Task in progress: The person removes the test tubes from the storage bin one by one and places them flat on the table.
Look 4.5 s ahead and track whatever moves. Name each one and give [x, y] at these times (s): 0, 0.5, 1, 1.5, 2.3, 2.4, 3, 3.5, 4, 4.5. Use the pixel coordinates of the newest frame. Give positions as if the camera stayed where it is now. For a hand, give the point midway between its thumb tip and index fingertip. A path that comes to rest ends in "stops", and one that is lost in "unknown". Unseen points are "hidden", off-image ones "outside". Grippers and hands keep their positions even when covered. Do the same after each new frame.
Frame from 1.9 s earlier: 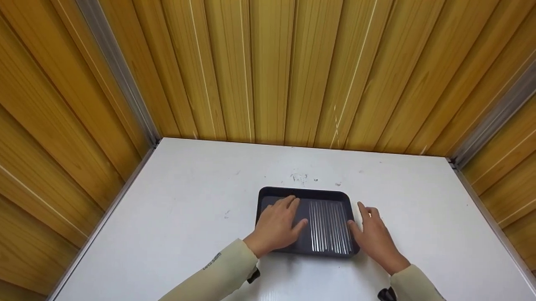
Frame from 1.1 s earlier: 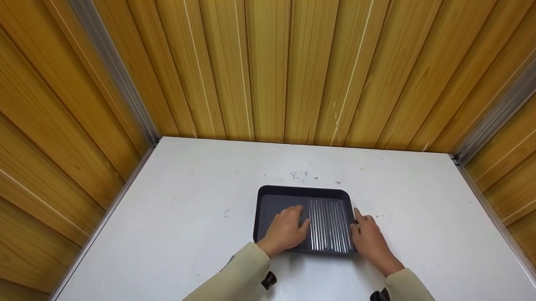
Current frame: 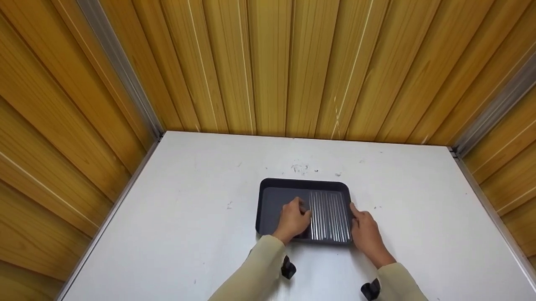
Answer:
clear glass test tube: [312, 216] [312, 215] [313, 216] [313, 216] [312, 214] [311, 213] [304, 212] [298, 210] [289, 206] [273, 204]
left hand: [312, 210] [315, 211] [318, 212] [317, 214] [317, 210] [316, 210] [309, 208] [302, 206] [293, 202] [277, 200]

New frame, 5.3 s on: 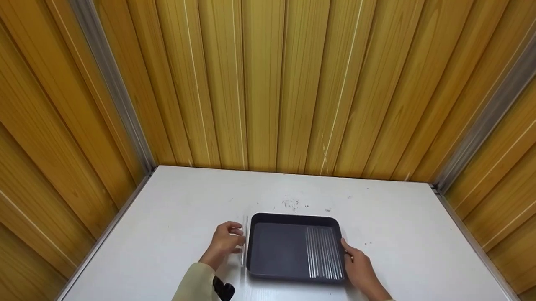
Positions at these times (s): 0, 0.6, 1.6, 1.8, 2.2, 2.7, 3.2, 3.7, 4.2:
clear glass test tube: [245, 240] [240, 245] [242, 250] [242, 250] [242, 251] [242, 251] [242, 251] [242, 251] hidden
left hand: [248, 237] [244, 242] [245, 246] [245, 247] [245, 247] [243, 245] [244, 240] [258, 230] [277, 230]

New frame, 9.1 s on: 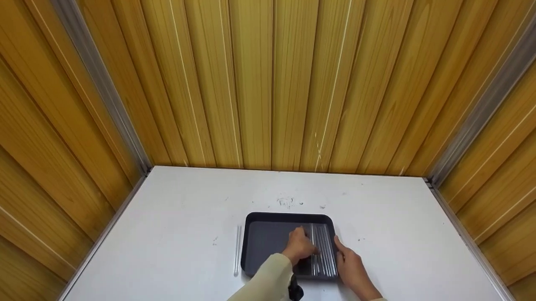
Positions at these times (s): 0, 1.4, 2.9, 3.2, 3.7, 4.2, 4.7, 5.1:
clear glass test tube: [314, 250] [304, 246] [275, 239] [267, 235] [258, 235] [254, 234] [247, 235] [242, 237]
left hand: [317, 247] [309, 243] [281, 232] [273, 231] [263, 229] [259, 229] [251, 230] [247, 232]

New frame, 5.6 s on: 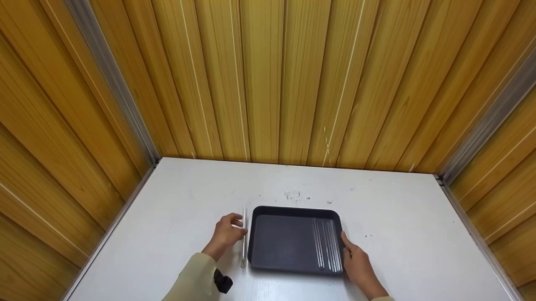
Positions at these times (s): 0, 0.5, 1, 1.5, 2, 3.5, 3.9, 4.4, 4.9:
clear glass test tube: [245, 235] [243, 238] [242, 241] [241, 243] stops
left hand: [249, 229] [247, 232] [246, 236] [246, 239] [245, 240] [245, 237] [247, 235] [252, 231] [256, 229]

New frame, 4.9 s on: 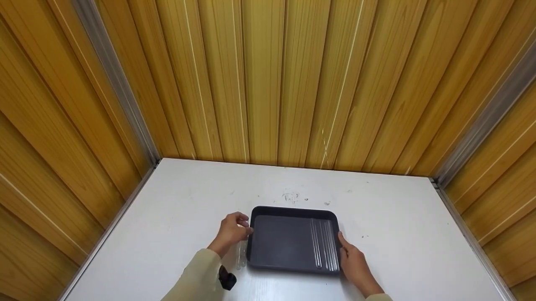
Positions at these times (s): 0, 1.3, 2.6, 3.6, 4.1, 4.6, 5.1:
left hand: [255, 229] [264, 231] [277, 231] [287, 230] [293, 232] [296, 234] [300, 236]

